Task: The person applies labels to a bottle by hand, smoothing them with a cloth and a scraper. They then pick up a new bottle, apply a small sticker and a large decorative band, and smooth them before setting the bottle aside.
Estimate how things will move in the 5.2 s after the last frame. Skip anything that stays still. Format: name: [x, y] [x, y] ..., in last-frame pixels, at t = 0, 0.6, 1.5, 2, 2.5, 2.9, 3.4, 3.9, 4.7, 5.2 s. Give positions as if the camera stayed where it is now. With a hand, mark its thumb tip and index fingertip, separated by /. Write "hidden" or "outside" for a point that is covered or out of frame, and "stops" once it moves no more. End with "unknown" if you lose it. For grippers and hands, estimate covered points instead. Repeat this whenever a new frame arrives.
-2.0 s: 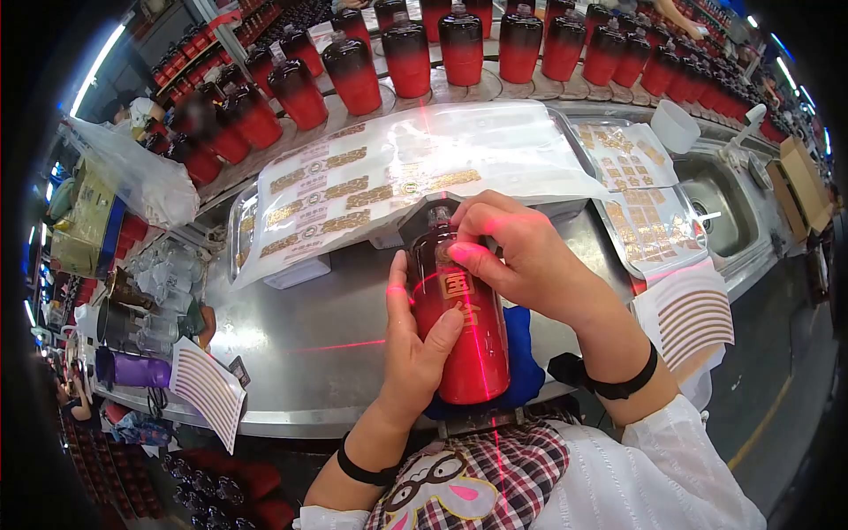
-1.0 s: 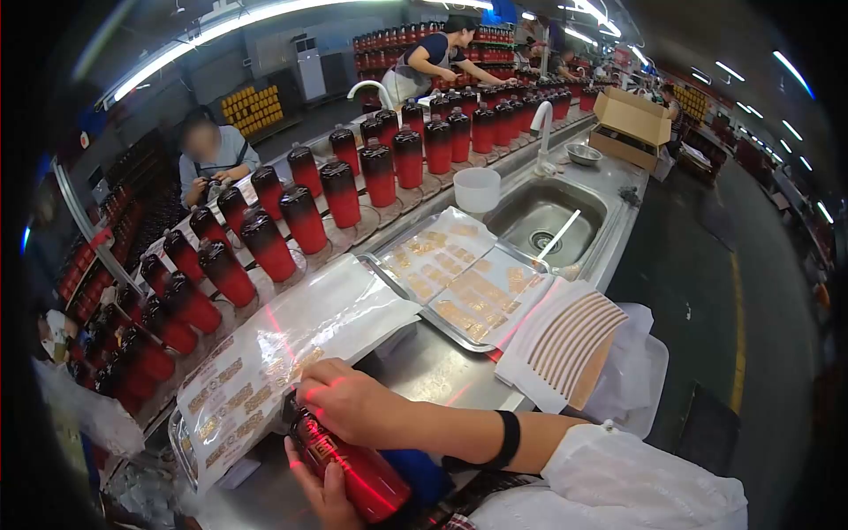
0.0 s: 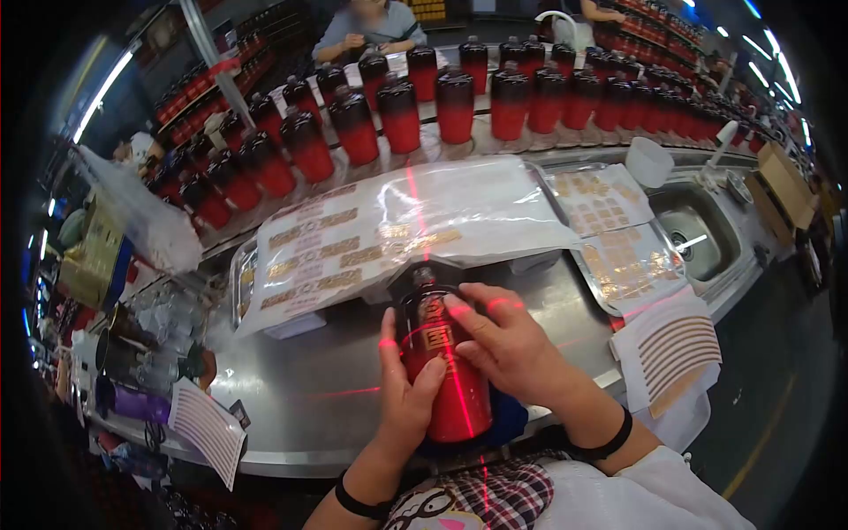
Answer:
red and black bottle: [445, 360] [442, 362] [441, 361] [445, 355] [464, 363] [464, 366] [445, 358] [443, 364] stops
green scraper: hidden hidden [476, 294] [491, 307] [467, 282] [455, 314] [451, 353] [446, 393] [496, 350] [451, 375]
left hand: [436, 360]/[392, 312] [419, 307]/[408, 287] [418, 301]/[407, 284] [425, 325]/[427, 284] [467, 409]/[447, 340] [469, 430]/[451, 367] [425, 446]/[411, 395] [424, 422]/[407, 378] [449, 393]/[460, 337] [437, 375]/[431, 315]
right hand: [457, 349]/[452, 304] [456, 346]/[443, 299] [469, 277]/[469, 262] [482, 297]/[484, 279] [466, 282]/[469, 256] [449, 328]/[445, 300] [458, 398]/[454, 386] [471, 404]/[462, 390] [492, 338]/[495, 328] [479, 397]/[470, 382]

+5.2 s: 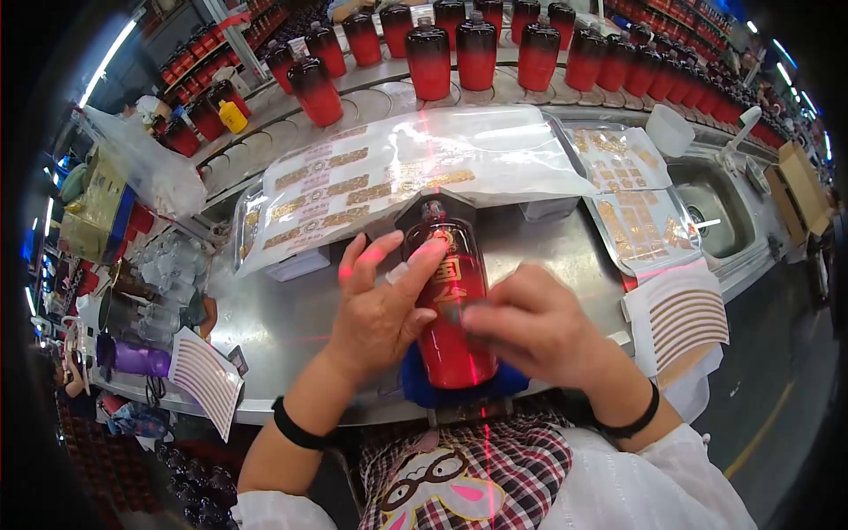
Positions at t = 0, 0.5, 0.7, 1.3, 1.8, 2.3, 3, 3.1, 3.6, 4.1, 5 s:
small gold text sticker: [415, 167] [415, 167] [415, 167] [451, 162] [544, 143] [554, 127] [461, 367] stops
left hand: [443, 313]/[439, 247] [441, 349]/[422, 285] [439, 354]/[420, 296] [429, 348]/[411, 296] [425, 345]/[403, 291] [423, 342]/[397, 288] [446, 359]/[409, 300] [443, 359]/[409, 298] [448, 363]/[410, 293] [438, 360]/[409, 294] [438, 364]/[407, 290]
right hand: [486, 340]/[478, 320] [504, 172]/[466, 168] [460, 171]/[427, 168] [480, 155]/[453, 159] [557, 142]/[556, 134] [561, 127]/[569, 124] [479, 358]/[496, 350] [481, 358]/[498, 351] [480, 358]/[502, 339] stops

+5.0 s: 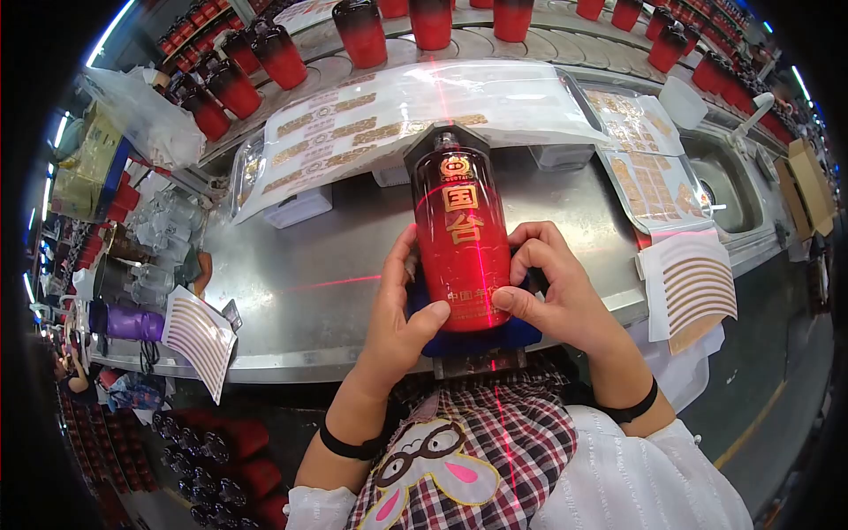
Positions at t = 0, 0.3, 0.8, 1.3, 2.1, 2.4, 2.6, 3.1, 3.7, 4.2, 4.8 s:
left hand: [449, 303]/[416, 225] [461, 298]/[418, 225] [460, 294]/[418, 224] [463, 290]/[418, 223] [459, 296]/[417, 224] [460, 299]/[416, 223] [463, 300]/[418, 222] [464, 295]/[416, 222] [459, 297]/[417, 225] [476, 301]/[415, 222] [468, 292]/[420, 222]
right hand: [494, 303]/[520, 283] [495, 302]/[521, 282] [495, 303]/[521, 281] [493, 299]/[521, 280] [493, 296]/[520, 277] [495, 299]/[521, 278] [495, 299]/[521, 278] [492, 300]/[520, 275] [494, 302]/[522, 277] [496, 297]/[522, 278] [535, 263]/[542, 243]

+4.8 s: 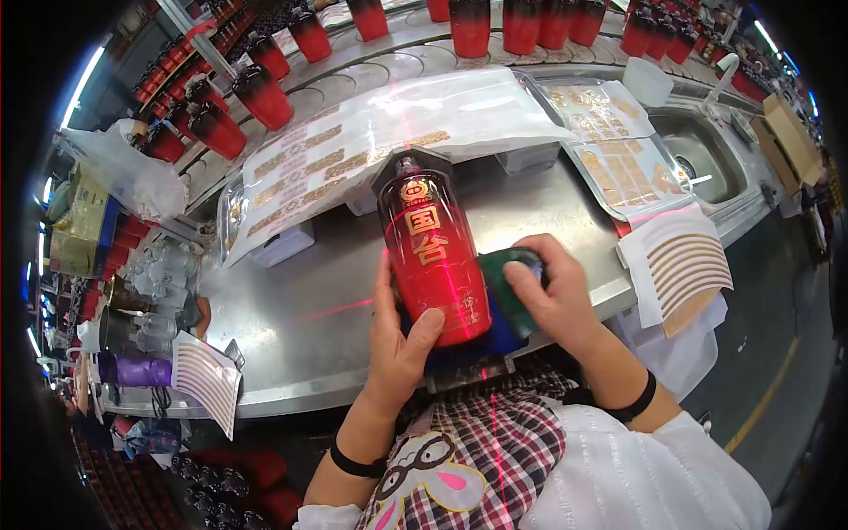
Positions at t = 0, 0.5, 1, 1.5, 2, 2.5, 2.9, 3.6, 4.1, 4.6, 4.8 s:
green scraper: [510, 286] [516, 306] [534, 297] [461, 357] [590, 217] hidden hidden hidden hidden hidden hidden
gold decorative band: [384, 150] [384, 150] [384, 150] [384, 150] [384, 150] [377, 151] [442, 121] [445, 117] [457, 121] [460, 122] [469, 115]
left hand: [440, 309]/[391, 247] [439, 309]/[386, 252] [492, 343]/[497, 300] [442, 357]/[423, 317] [442, 358]/[442, 324] [417, 349]/[406, 313] [418, 350]/[403, 314] [411, 343]/[392, 302] [413, 344]/[398, 306] stops
right hand: [506, 271]/[512, 250] [509, 290]/[509, 278] [533, 272]/[531, 267] [492, 360]/[477, 347] [588, 225]/[572, 194] [466, 138]/[438, 144] [517, 102]/[501, 109] [523, 112]/[502, 113] [507, 106]/[544, 110] [505, 104]/[548, 108] [507, 96]/[542, 106]

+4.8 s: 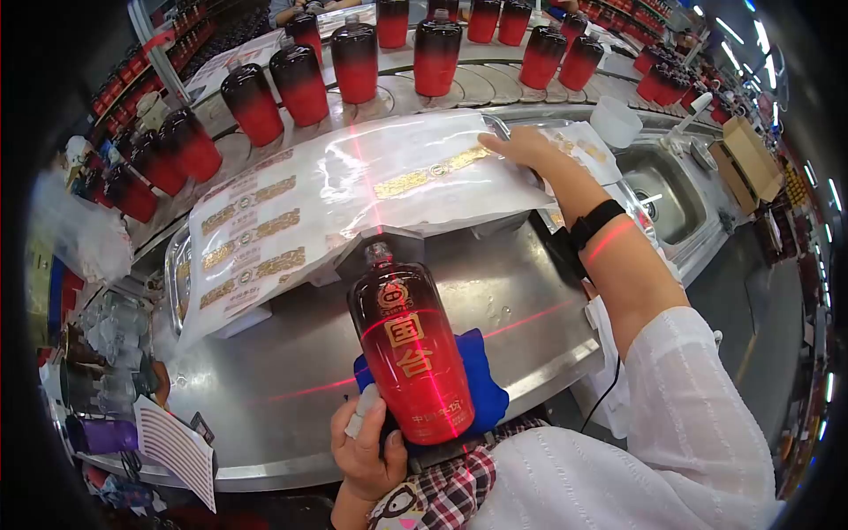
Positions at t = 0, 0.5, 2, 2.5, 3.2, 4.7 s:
gold decorative band: [436, 170] [461, 159] [318, 135] [424, 170] [457, 450] [424, 396]
left hand: [394, 431]/[380, 401] [392, 429]/[379, 401] [240, 128]/[265, 115] [272, 183]/[279, 185] [390, 422]/[396, 406] [386, 392]/[378, 399]
right hand: [477, 146]/[510, 153] [499, 134]/[512, 131] [435, 194]/[432, 199] [468, 147]/[478, 147] [516, 397]/[540, 365] [485, 355]/[495, 352]

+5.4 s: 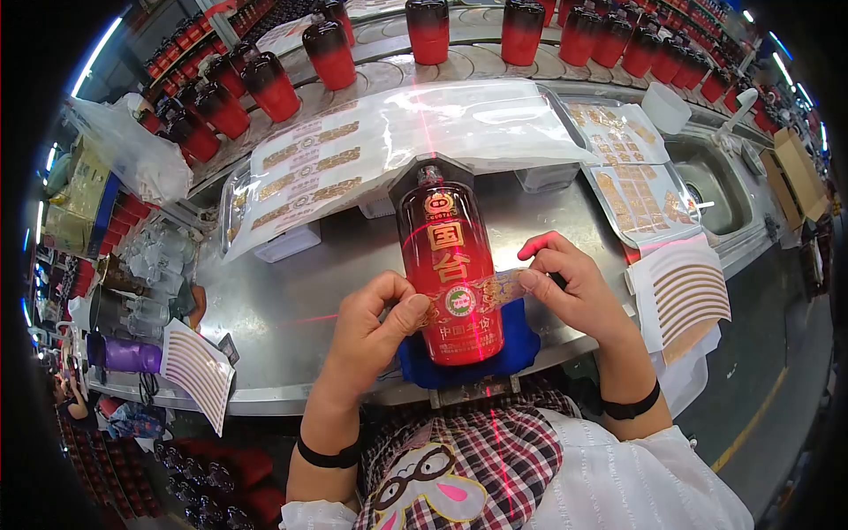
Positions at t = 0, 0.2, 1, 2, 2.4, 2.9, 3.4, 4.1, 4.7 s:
small gold text sticker: [464, 335] [464, 335] [466, 337] [468, 338] [464, 338] [482, 333] [482, 332] [494, 329] [493, 329]
gold decorative band: [460, 301] [460, 301] [461, 302] [461, 302] [458, 304] [480, 298] stops
left hand: [424, 298]/[416, 311] [425, 298]/[417, 310] [425, 298]/[408, 287] [451, 298]/[407, 246] [470, 363]/[406, 269] [451, 323]/[400, 242] [450, 294]/[404, 233] [470, 360]/[395, 282] [426, 330]/[386, 268]
right hand: [522, 281]/[531, 282] [522, 281]/[531, 283] [499, 294]/[510, 279] [508, 305]/[511, 281] [523, 301]/[523, 258] [494, 347]/[484, 292] [494, 347]/[485, 292] [488, 362]/[478, 298] [489, 365]/[477, 300]

